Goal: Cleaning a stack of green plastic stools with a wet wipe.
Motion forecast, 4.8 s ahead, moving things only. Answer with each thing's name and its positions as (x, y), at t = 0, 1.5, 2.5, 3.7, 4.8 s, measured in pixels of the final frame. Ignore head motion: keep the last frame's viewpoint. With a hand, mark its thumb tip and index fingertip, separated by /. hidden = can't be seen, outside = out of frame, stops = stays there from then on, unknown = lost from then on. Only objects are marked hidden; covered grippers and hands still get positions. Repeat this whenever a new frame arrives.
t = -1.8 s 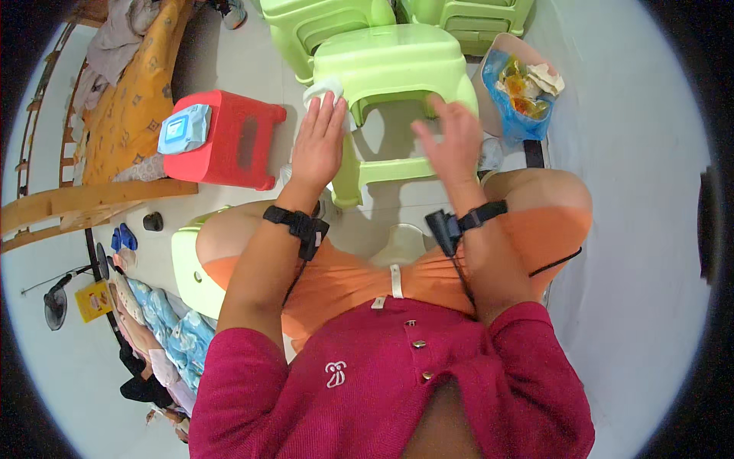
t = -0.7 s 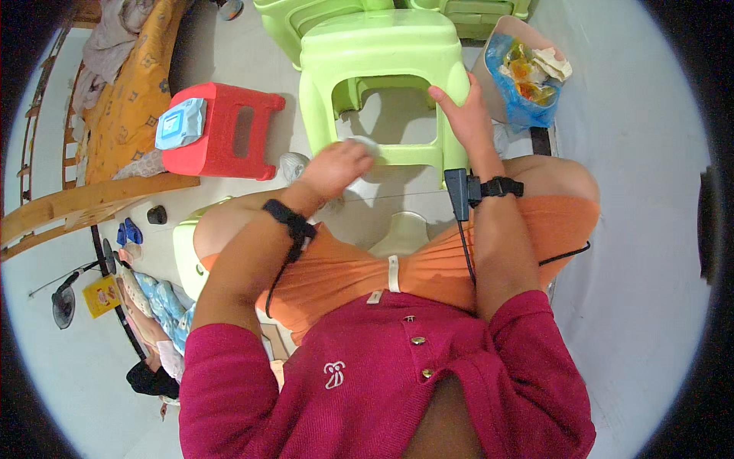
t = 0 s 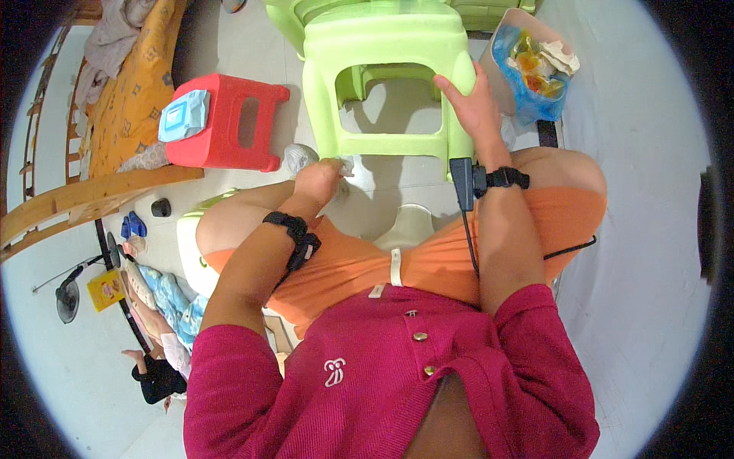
green plastic stool: (388, 75) (382, 71) (387, 83) (360, 83) (386, 74)
white wet wipe: (346, 169) (301, 42) (433, 28) (388, 60) (336, 41)
left hand: (338, 170)/(338, 165) (307, 47)/(303, 39) (427, 60)/(429, 26) (407, 108)/(402, 70) (332, 64)/(333, 46)
right hand: (436, 76)/(471, 61) (424, 84)/(464, 62) (442, 88)/(461, 66) (429, 86)/(424, 71) (417, 80)/(437, 57)

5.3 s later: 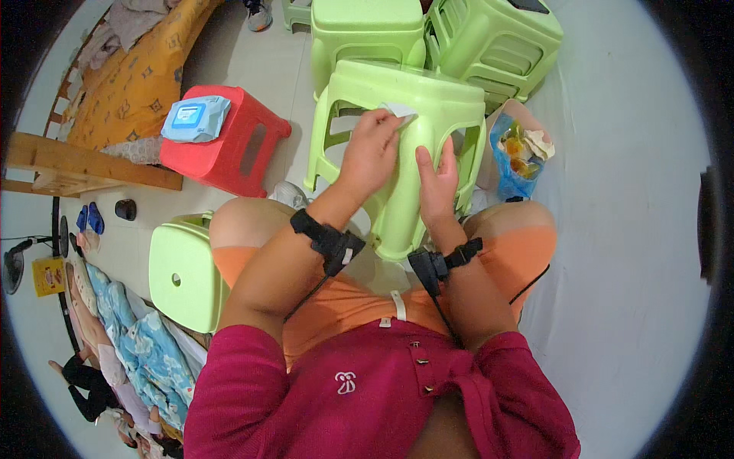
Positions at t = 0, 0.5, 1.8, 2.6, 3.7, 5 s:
white wet wipe: (398, 112) (369, 178) (382, 239) (402, 216) (399, 101) (353, 125)
left hand: (390, 134)/(395, 113) (357, 196)/(368, 178) (374, 247)/(380, 242) (388, 205)/(388, 195) (419, 137)/(407, 95) (365, 159)/(351, 118)
right hand: (418, 145)/(436, 127) (431, 140)/(434, 126) (428, 143)/(425, 136) (425, 137)/(417, 130) (409, 156)/(409, 142) (365, 164)/(366, 147)

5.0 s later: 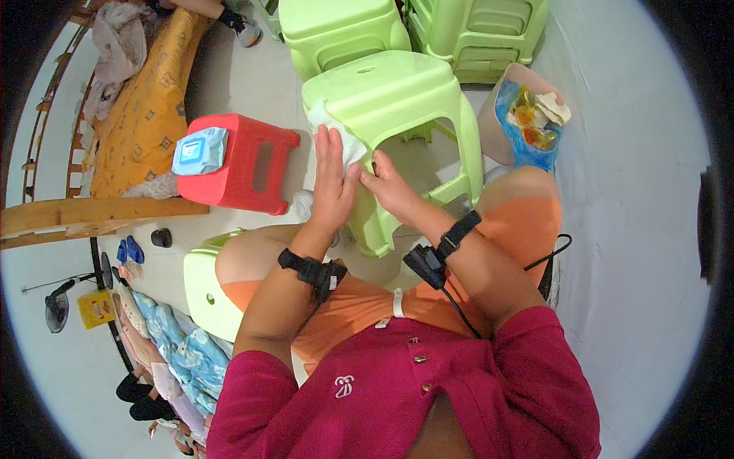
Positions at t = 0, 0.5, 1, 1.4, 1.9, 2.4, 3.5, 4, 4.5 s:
white wet wipe: (337, 132) (322, 136) (323, 115) (336, 171) (320, 100) (337, 192) (328, 112) (330, 121) (332, 129)
left hand: (357, 163)/(334, 126) (328, 149)/(306, 117) (333, 131)/(313, 109) (356, 196)/(348, 170) (346, 116)/(320, 87) (341, 187)/(333, 174) (341, 136)/(333, 106) (357, 231)/(355, 226) (334, 128)/(322, 128)
right hand: (362, 167)/(362, 149) (396, 208)/(403, 189) (391, 210)/(385, 182) (392, 204)/(382, 182) (392, 204)/(382, 181) (391, 201)/(380, 178) stops

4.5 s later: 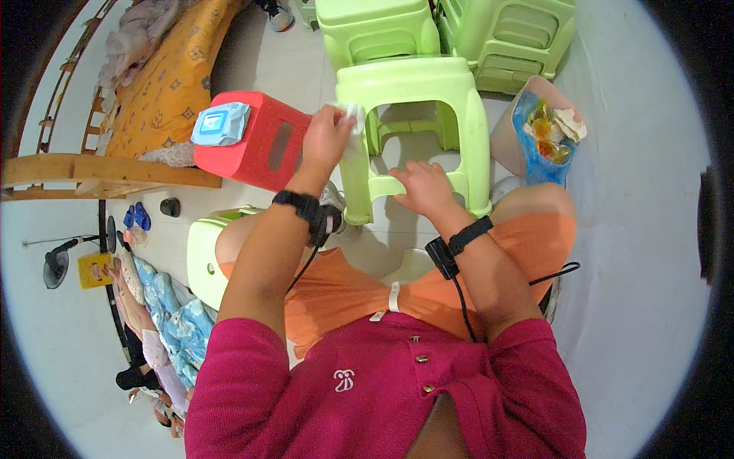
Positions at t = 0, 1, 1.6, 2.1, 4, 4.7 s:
white wet wipe: (351, 117) (393, 180) (378, 179) (394, 176) (355, 105) hidden
left hand: (353, 116)/(342, 114) (390, 181)/(384, 169) (377, 180)/(371, 171) (393, 172)/(391, 162) (338, 97)/(335, 89) (447, 102)/(458, 84)
right hand: (401, 191)/(394, 169) (411, 188)/(414, 170) (409, 188)/(413, 171) (412, 182)/(412, 168) (423, 157)/(444, 125) (447, 159)/(482, 128)

